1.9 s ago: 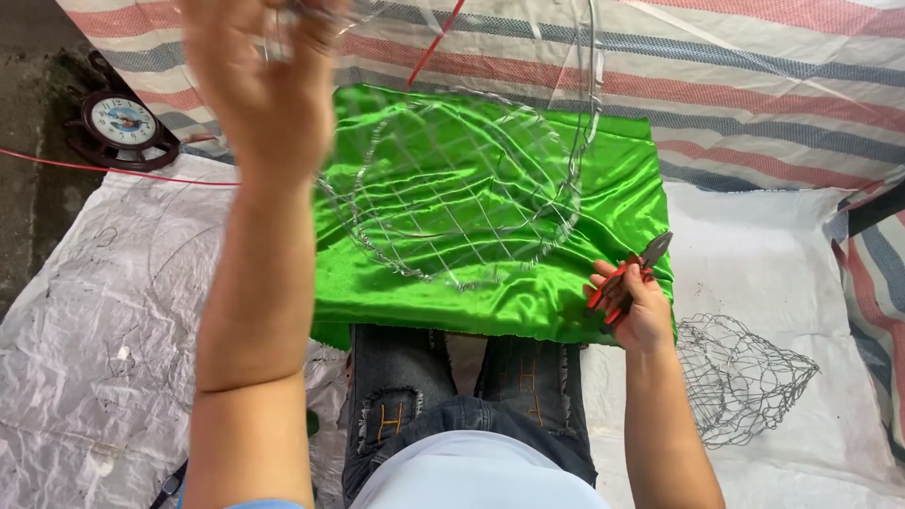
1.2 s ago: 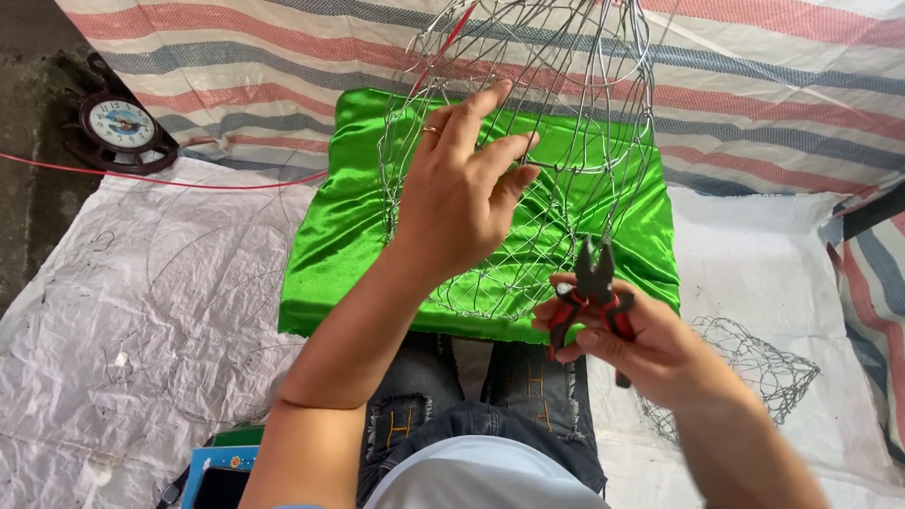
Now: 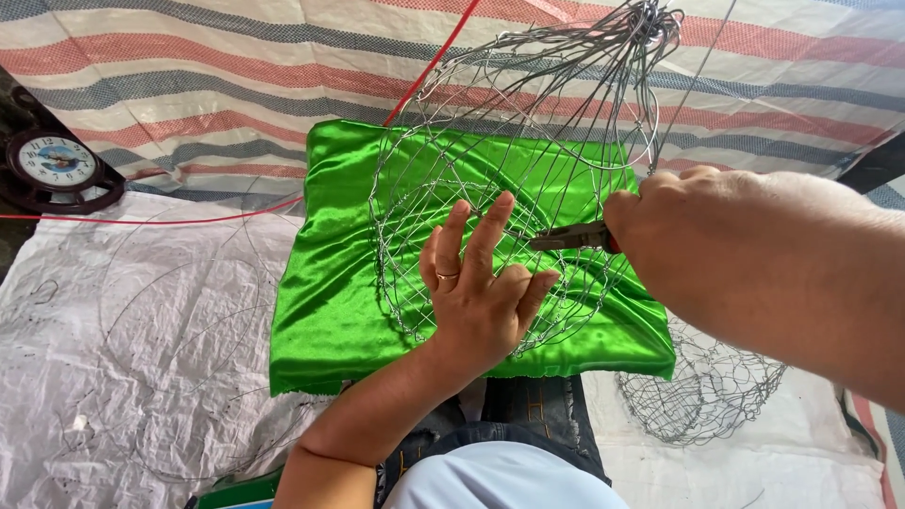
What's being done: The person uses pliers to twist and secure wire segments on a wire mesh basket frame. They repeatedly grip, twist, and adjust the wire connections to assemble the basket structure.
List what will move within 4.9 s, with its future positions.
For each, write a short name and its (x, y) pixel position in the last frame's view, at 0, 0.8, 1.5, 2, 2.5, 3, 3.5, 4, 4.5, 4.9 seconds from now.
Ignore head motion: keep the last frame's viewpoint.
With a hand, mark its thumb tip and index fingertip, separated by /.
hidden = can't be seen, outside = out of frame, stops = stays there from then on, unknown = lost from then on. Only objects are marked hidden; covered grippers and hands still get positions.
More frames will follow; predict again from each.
red and black pliers: (597, 236) (604, 237) (613, 239) (616, 231) (610, 233) (620, 239) (620, 236) (675, 304) (608, 328) (593, 303)
large wire basket frame: (516, 177) (506, 178) (493, 183) (496, 181) (498, 176) (501, 177) (507, 181) (512, 181) stops
left hand: (558, 277)/(519, 290) (556, 275)/(520, 293) (560, 276)/(522, 293) (559, 271)/(522, 294) (561, 270)/(523, 294) (564, 272)/(527, 299) (563, 268)/(528, 303) (545, 274)/(521, 295) (519, 286)/(501, 280) (545, 310)/(516, 240)
right hand: (683, 247)/(668, 246) (683, 251)/(708, 264) (693, 230)/(678, 229) (714, 238)/(730, 252) (692, 230)/(692, 235) (684, 230)/(699, 239) (688, 209)/(714, 229) (706, 303)/(676, 314) (594, 353)/(559, 326) (570, 329)/(557, 306)

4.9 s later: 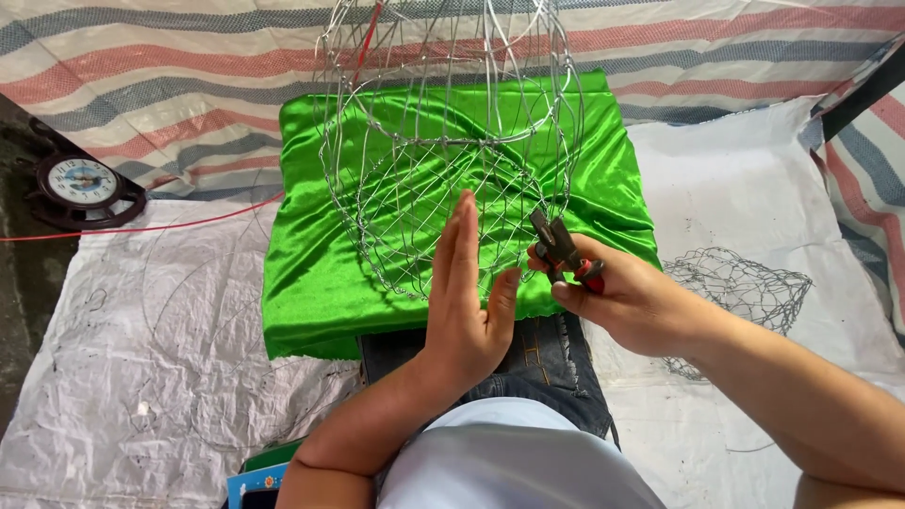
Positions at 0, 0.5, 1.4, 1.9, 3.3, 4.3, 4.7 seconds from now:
red and black pliers: (570, 257) (571, 248) (543, 241) (549, 240) (554, 244) stops
left hand: (511, 269)/(470, 203) (518, 243)/(505, 210) (509, 235)/(491, 232) (521, 241)/(498, 237) (523, 248)/(503, 244) stops
right hand: (547, 286)/(536, 265) (560, 277)/(555, 268) (533, 273)/(526, 241) (542, 271)/(538, 241) (539, 267)/(550, 262) (544, 267)/(555, 262) (547, 269)/(554, 266)

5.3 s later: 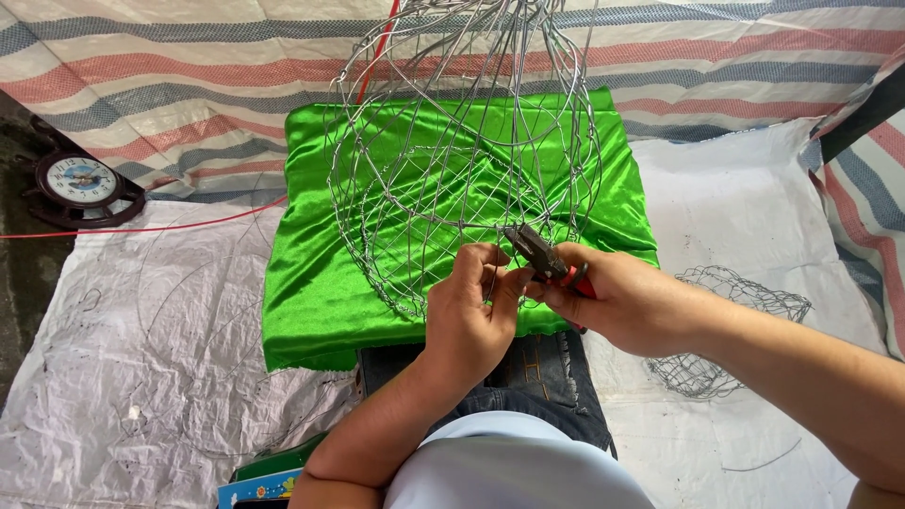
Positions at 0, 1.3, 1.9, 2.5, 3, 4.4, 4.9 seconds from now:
red and black pliers: (554, 269) (555, 264) (557, 268) (555, 265) (566, 269) (577, 285) (618, 222)
left hand: (523, 274)/(504, 261) (529, 275)/(508, 270) (528, 274)/(507, 272) (526, 279)/(510, 277) (531, 288)/(510, 286) (545, 274)/(524, 279) (540, 272)/(535, 262)
right hand: (542, 295)/(552, 293) (542, 289)/(549, 290) (542, 301)/(547, 304) (537, 294)/(544, 302) (554, 296)/(562, 295) (570, 318)/(575, 302) (647, 229)/(638, 195)

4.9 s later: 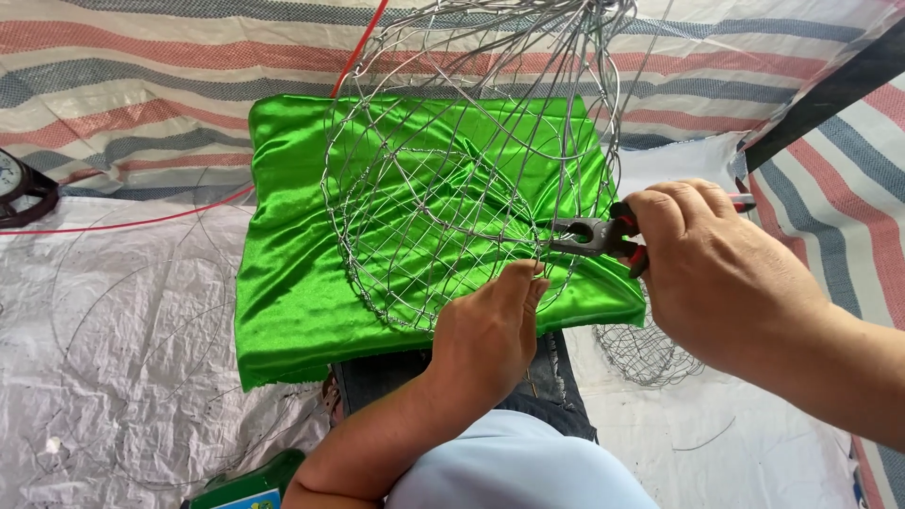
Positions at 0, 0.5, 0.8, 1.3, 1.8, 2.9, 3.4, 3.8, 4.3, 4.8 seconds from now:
red and black pliers: (617, 238) (605, 239) (613, 235) (634, 277) (587, 302) (577, 301) (573, 298) (575, 295) stops
left hand: (540, 288)/(534, 278) (527, 297)/(519, 306) (524, 301)/(514, 312) (533, 292)/(530, 284) (532, 285)/(511, 296) (536, 290)/(525, 287) (535, 289)/(527, 295) (535, 288)/(529, 295) (528, 282)/(525, 289) (528, 277)/(524, 287)
right hand: (645, 245)/(636, 212) (624, 229)/(639, 220) (613, 258)/(642, 239) (622, 308)/(634, 297) (579, 335)/(595, 336) (553, 318)/(546, 319) (541, 312)/(551, 333) (548, 314)/(557, 332) (535, 306)/(541, 323) (536, 305)/(551, 324)

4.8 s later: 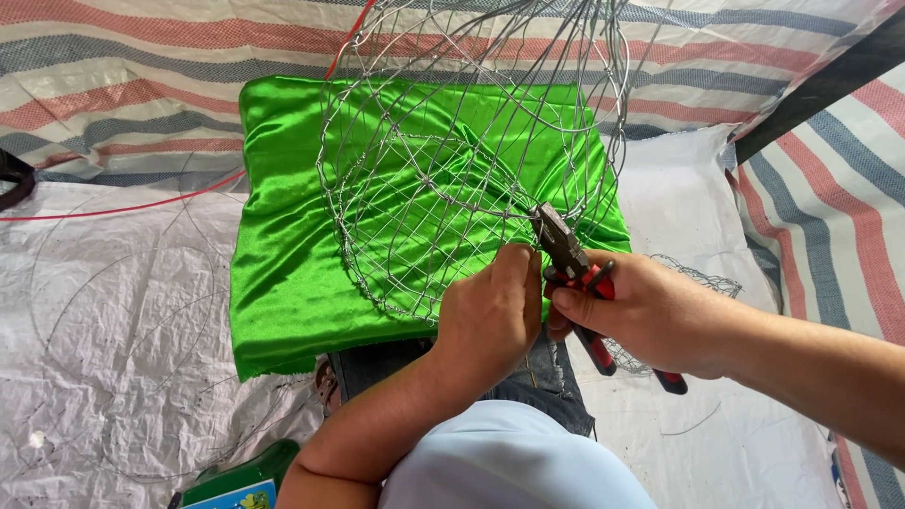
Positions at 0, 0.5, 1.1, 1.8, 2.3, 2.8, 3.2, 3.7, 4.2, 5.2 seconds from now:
red and black pliers: (583, 279) (574, 260) (698, 251) (627, 214) (593, 213) (619, 230) (672, 265) stops
large wire basket frame: (471, 148) (470, 151) (525, 142) (553, 140) (564, 138) (545, 130) (526, 137) (516, 141) (506, 129) (538, 149)
left hand: (534, 265)/(529, 276) (536, 266)/(529, 270) (577, 214)/(526, 212) (577, 164)/(527, 188) (585, 170)/(535, 204) (577, 162)/(530, 197) (566, 182)/(523, 215) (566, 208)/(527, 214) (538, 220)/(535, 207) (547, 59)/(540, 128)
right hand: (540, 294)/(555, 313) (552, 289)/(560, 290) (684, 269)/(650, 256) (629, 234)/(630, 229) (589, 228)/(605, 218) (666, 217)/(621, 174) (579, 231)/(522, 216) (572, 226)/(513, 132) (538, 205)/(507, 103) (535, 226)/(511, 206)

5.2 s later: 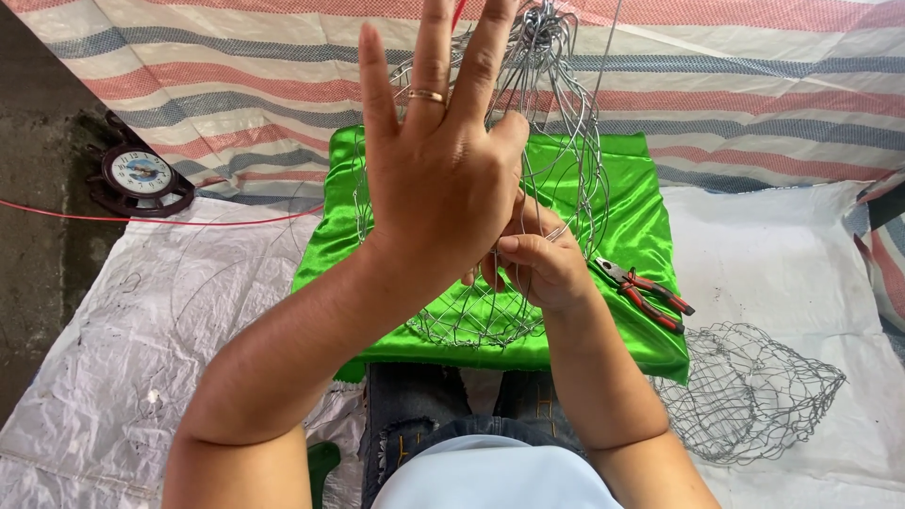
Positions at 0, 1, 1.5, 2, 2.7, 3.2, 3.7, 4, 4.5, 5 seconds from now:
large wire basket frame: (502, 177) (484, 183) (485, 186) (486, 187) (479, 189) (477, 190) (473, 190) (475, 188) (481, 182) (479, 189)
left hand: (502, 105)/(495, 159) (492, 144)/(494, 138) (486, 144)/(499, 117) (482, 137)/(501, 114) (496, 142)/(488, 143) (483, 129)/(491, 129) (494, 120)/(487, 118) (489, 143)/(485, 107) (499, 188)/(512, 162) (493, 242)/(494, 227)
right hand: (502, 243)/(488, 226) (492, 233)/(512, 138) (500, 254)/(510, 148) (497, 242)/(515, 143) (492, 247)/(497, 155) (495, 248)/(498, 159) (501, 252)/(496, 167) (500, 253)/(498, 161) (491, 275)/(480, 235) (493, 278)/(486, 254)

